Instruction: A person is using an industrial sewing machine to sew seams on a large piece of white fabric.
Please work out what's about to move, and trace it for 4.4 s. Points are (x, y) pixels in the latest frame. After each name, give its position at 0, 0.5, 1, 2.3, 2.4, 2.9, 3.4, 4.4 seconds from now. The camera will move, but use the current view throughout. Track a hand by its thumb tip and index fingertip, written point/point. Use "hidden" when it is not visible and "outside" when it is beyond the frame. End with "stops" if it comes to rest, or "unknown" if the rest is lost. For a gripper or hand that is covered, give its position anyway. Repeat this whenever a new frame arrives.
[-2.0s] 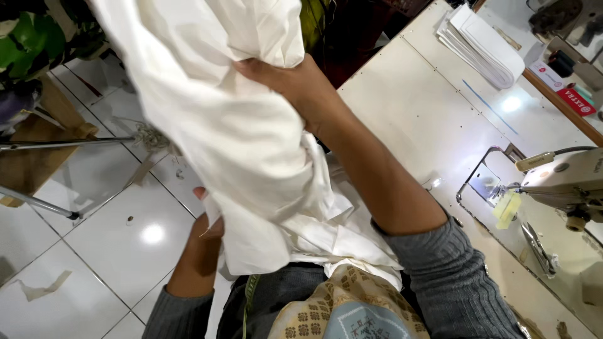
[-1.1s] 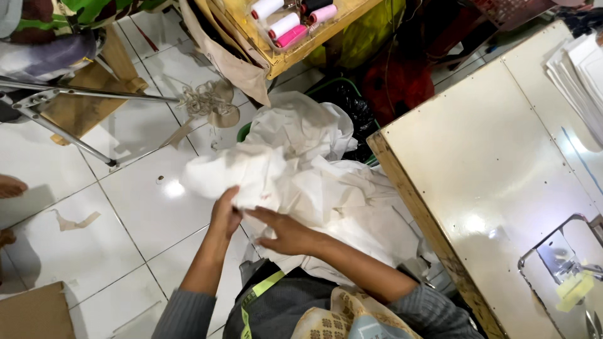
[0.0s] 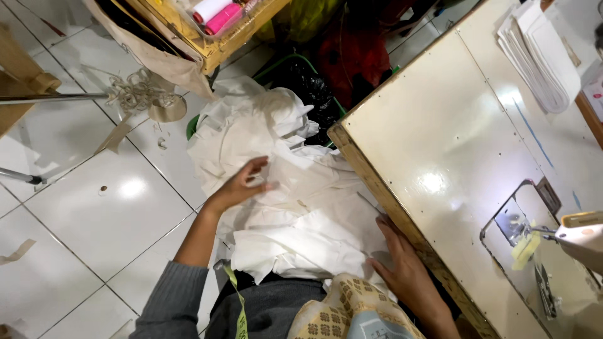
white fabric garment: (311, 235) (370, 294) outside hidden hidden outside hidden (462, 224)
left hand: (264, 177)/(259, 156) (327, 299)/(337, 238) outside outside outside outside unknown
right hand: (369, 257)/(373, 224) (414, 302)/(409, 296) outside/(487, 326) outside outside outside outside (404, 306)/(397, 287)

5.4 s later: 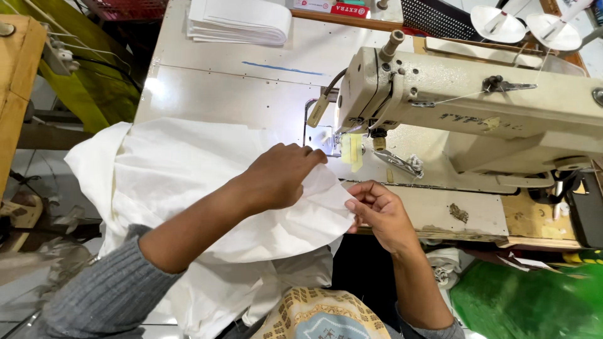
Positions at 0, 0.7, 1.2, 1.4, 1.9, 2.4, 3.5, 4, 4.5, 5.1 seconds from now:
white fabric garment: (207, 193) (212, 191) (214, 187) (219, 187) (208, 193) (205, 193) (206, 198) (204, 199) (202, 194) (206, 182)
left hand: (297, 178)/(320, 156) (345, 185)/(344, 188) (346, 188)/(347, 188) (349, 186)/(354, 181) (287, 218)/(304, 221) (315, 206)/(324, 199) (292, 221)/(317, 225) (316, 239)/(315, 225) (334, 190)/(343, 177) (318, 205)/(323, 192)
right hand: (348, 204)/(351, 195) (356, 204)/(349, 198) (594, 233)/outside (405, 211)/(408, 191) (340, 197)/(337, 190) (338, 214)/(339, 208) (339, 231)/(339, 233) (356, 226)/(337, 231) (347, 220)/(338, 207) (346, 191)/(339, 181)

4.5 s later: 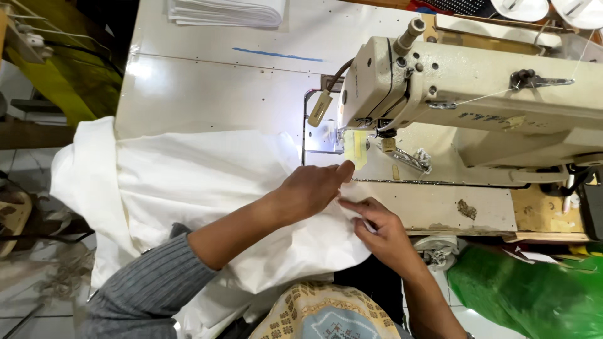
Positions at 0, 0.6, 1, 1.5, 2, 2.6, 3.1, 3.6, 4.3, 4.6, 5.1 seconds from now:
white fabric garment: (193, 202) (197, 187) (195, 186) (198, 186) (196, 189) (203, 191) (202, 194) (202, 188) (199, 191) stops
left hand: (334, 192)/(345, 179) (318, 208)/(323, 193) (316, 204)/(314, 189) (307, 194)/(314, 192) (327, 203)/(324, 195) (324, 221)/(333, 191) (334, 184)/(328, 173) (315, 159)/(321, 164) (333, 197)/(351, 188) (319, 199)/(342, 183) (328, 182)/(331, 179)
right hand: (349, 224)/(340, 210) (348, 192)/(339, 180) (350, 196)/(339, 177) (351, 200)/(340, 178) (354, 198)/(341, 174) (364, 209)/(352, 167) (351, 189)/(347, 183) (361, 190)/(348, 180) (355, 188)/(351, 183) (365, 195)/(352, 184) (355, 190)/(352, 180)

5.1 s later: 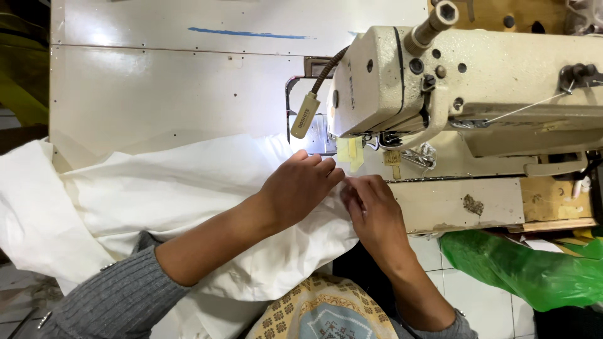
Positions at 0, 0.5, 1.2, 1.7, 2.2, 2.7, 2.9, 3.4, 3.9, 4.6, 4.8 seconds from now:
white fabric garment: (165, 212) (164, 209) (163, 211) (163, 211) (158, 212) (159, 211) (159, 210) (158, 212) (163, 214) (166, 227) (175, 232)
left hand: (319, 183)/(322, 179) (320, 169)/(316, 174) (331, 172)/(336, 168) (330, 177)/(334, 171) (324, 202)/(323, 200) (323, 224)/(321, 194) (322, 217)/(313, 190) (316, 193)/(323, 188) (316, 185)/(321, 183) (345, 220)/(330, 186) (345, 230)/(328, 190)
right hand: (351, 194)/(346, 181) (334, 191)/(342, 179) (354, 180)/(351, 181) (347, 182)/(344, 180) (335, 185)/(336, 184) (333, 187)/(332, 191) (329, 191)/(327, 189) (329, 188)/(330, 189) (333, 191)/(334, 189) (347, 217)/(336, 194) (357, 207)/(345, 198)

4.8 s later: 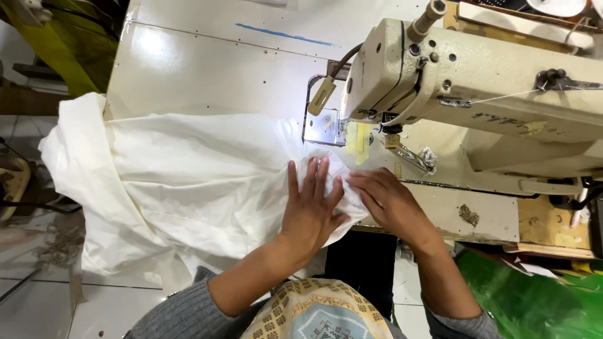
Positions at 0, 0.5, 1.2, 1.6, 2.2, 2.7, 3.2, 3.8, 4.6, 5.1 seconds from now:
white fabric garment: (193, 188) (192, 151) (196, 108) (200, 106) (203, 107) (198, 111) (196, 129) (196, 138) (201, 148) (202, 138)
left hand: (344, 218)/(334, 178) (327, 184)/(332, 155) (319, 161)/(343, 148) (323, 158)/(345, 147) (323, 158)/(345, 146) (321, 162)/(344, 146) (318, 163)/(324, 146) (307, 151)/(319, 131) (314, 187)/(325, 187) (325, 194)/(320, 195)
right hand: (358, 192)/(348, 183) (339, 170)/(333, 146) (337, 169)/(349, 146) (343, 166)/(352, 148) (344, 165)/(352, 148) (348, 169)/(354, 151) (350, 176)/(345, 168) (346, 174)/(343, 153) (342, 194)/(344, 192) (349, 181)/(349, 185)

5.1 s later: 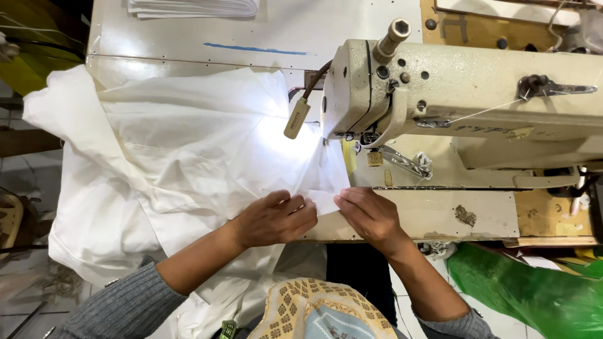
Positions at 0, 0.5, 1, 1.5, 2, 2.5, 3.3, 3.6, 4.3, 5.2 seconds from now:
left hand: (314, 214)/(309, 215) (300, 171)/(309, 153) (310, 176)/(312, 168) (320, 185)/(327, 179) (314, 181)/(320, 172) (326, 187)/(340, 174) (206, 163)/(201, 162) (303, 200)/(324, 195) (318, 232)/(321, 229) (327, 223)/(333, 226)
right hand: (336, 201)/(336, 204) (348, 184)/(343, 168) (333, 185)/(332, 176) (335, 196)/(327, 187) (335, 184)/(333, 179) (343, 203)/(337, 195) (338, 221)/(329, 224) (320, 230)/(334, 244) (337, 223)/(333, 224) (334, 193)/(323, 198)

